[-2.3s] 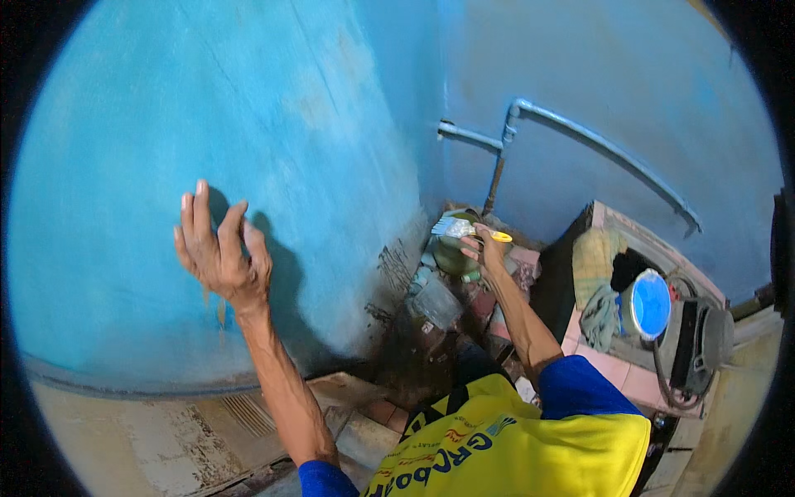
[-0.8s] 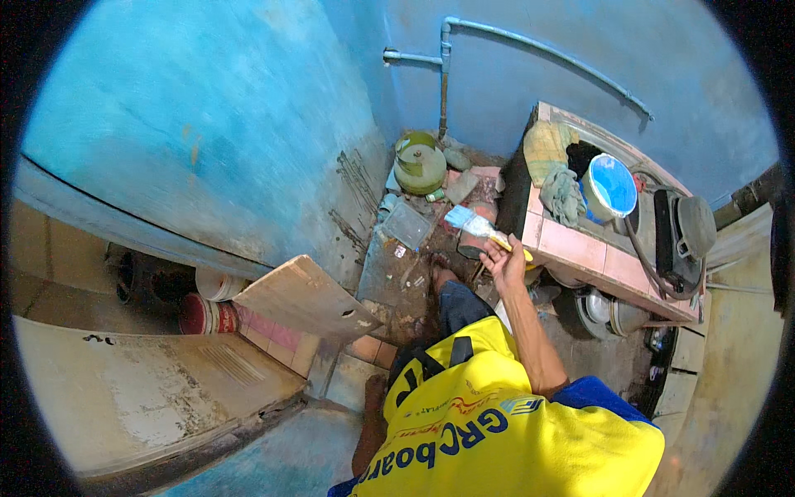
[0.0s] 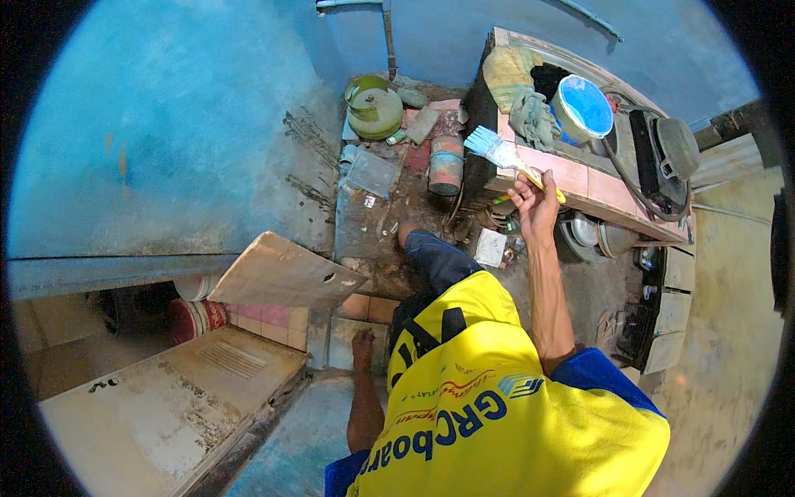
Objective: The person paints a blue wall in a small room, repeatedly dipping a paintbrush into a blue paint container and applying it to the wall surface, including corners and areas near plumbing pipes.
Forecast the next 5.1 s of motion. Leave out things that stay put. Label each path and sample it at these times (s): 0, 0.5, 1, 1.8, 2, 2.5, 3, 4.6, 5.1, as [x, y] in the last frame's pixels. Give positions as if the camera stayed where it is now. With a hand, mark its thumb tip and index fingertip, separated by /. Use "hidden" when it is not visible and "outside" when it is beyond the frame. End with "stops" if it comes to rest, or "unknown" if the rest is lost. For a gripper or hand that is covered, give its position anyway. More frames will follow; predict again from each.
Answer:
paintbrush with yellow handle: [513, 162] [521, 161] [541, 167] [623, 110] [599, 112] [577, 118] [580, 111] [447, 65] [341, 73]
left hand: [370, 330]/[370, 327] [372, 331]/[372, 329] [367, 306]/[365, 305] [414, 304]/[410, 302] [434, 308]/[432, 305] [450, 340]/[446, 337] [441, 340]/[437, 337] [136, 71]/[134, 53] [136, 65]/[140, 37]
right hand: [551, 174]/[534, 173] [557, 177]/[540, 171] [573, 183]/[559, 176] [633, 107]/[626, 113] [599, 105]/[598, 110] [573, 113]/[577, 119] [584, 106]/[585, 111] [466, 64]/[455, 66] [337, 71]/[339, 70]

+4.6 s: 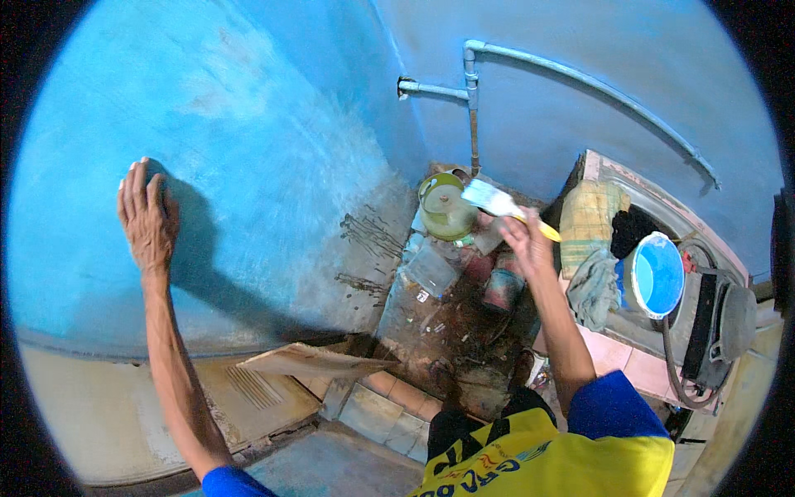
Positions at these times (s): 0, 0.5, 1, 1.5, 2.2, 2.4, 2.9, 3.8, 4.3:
paintbrush with yellow handle: [509, 209] [405, 172] [411, 183] [406, 172] [414, 184] [395, 146] [412, 166] [404, 163] [370, 86]
left hand: [160, 193]/[154, 174] [156, 191]/[152, 167] [144, 202]/[141, 176] [148, 195]/[143, 168] [149, 195]/[144, 173] [150, 196]/[148, 171] [153, 193]/[149, 170] stops
right hand: [531, 214]/[520, 209] [401, 170]/[404, 168] [409, 179]/[411, 179] [406, 169]/[408, 168] [417, 182]/[418, 180] [393, 145]/[394, 142] [418, 164]/[417, 162] [403, 155]/[405, 155] [381, 87]/[381, 82]

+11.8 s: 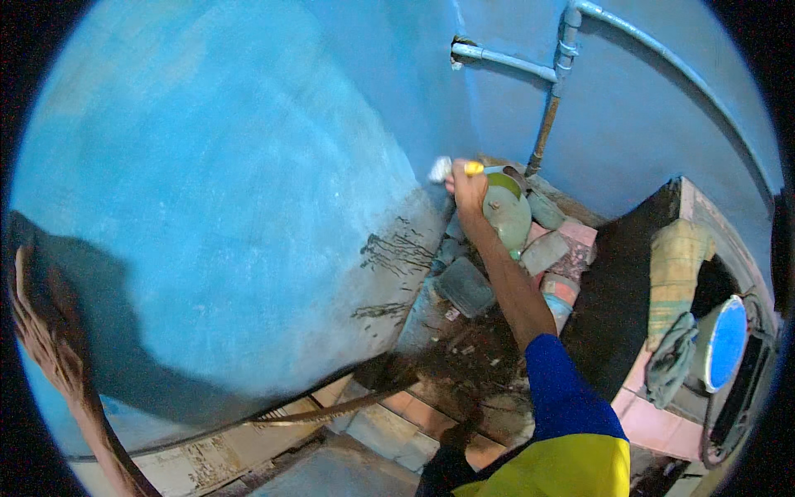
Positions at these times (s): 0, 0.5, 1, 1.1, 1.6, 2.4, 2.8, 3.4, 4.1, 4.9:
paintbrush with yellow handle: [455, 169] hidden [741, 405] hidden [723, 323] [749, 340] [745, 343] [741, 355] hidden outside

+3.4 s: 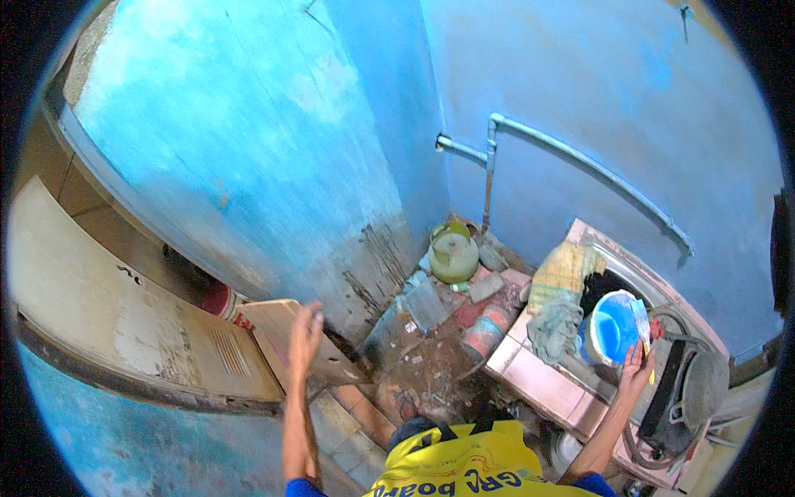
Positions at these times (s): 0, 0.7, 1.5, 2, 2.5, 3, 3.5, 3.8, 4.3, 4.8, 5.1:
paintbrush with yellow handle: [645, 335] [381, 43] [367, 77] [384, 115] [390, 146] [378, 70] [407, 185] [389, 90] [413, 187] [377, 37] [399, 141]
left hand: [320, 317]/[319, 307] [234, 139]/[228, 118] [229, 138]/[224, 114] stops
right hand: [652, 351]/[649, 343] [390, 45]/[390, 40] [372, 79]/[374, 76] [381, 111]/[380, 111] [395, 150]/[395, 144] [374, 65]/[371, 66] [408, 179]/[409, 176] [389, 85]/[386, 85] [414, 183]/[413, 180] [382, 37]/[380, 32] [401, 134]/[399, 132]

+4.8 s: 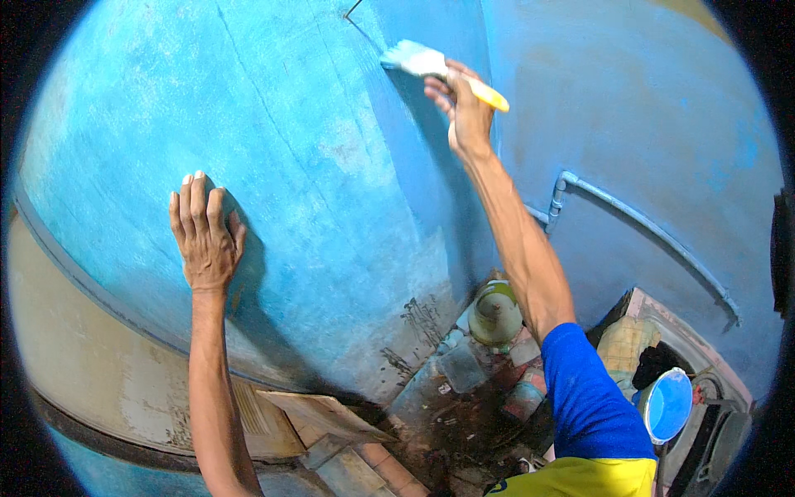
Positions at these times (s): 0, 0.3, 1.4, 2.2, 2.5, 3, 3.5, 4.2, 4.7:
paintbrush with yellow handle: [445, 71] [458, 212] [430, 72] [435, 195] [416, 98] [439, 222] [434, 130] [446, 238] [455, 290]
right hand: [454, 73]/[447, 65] [462, 204]/[458, 199] [434, 67]/[433, 61] [438, 186]/[435, 184] [410, 88]/[414, 113] [443, 226]/[442, 217] [439, 132]/[433, 124] [442, 237]/[441, 232] [461, 291]/[461, 285]

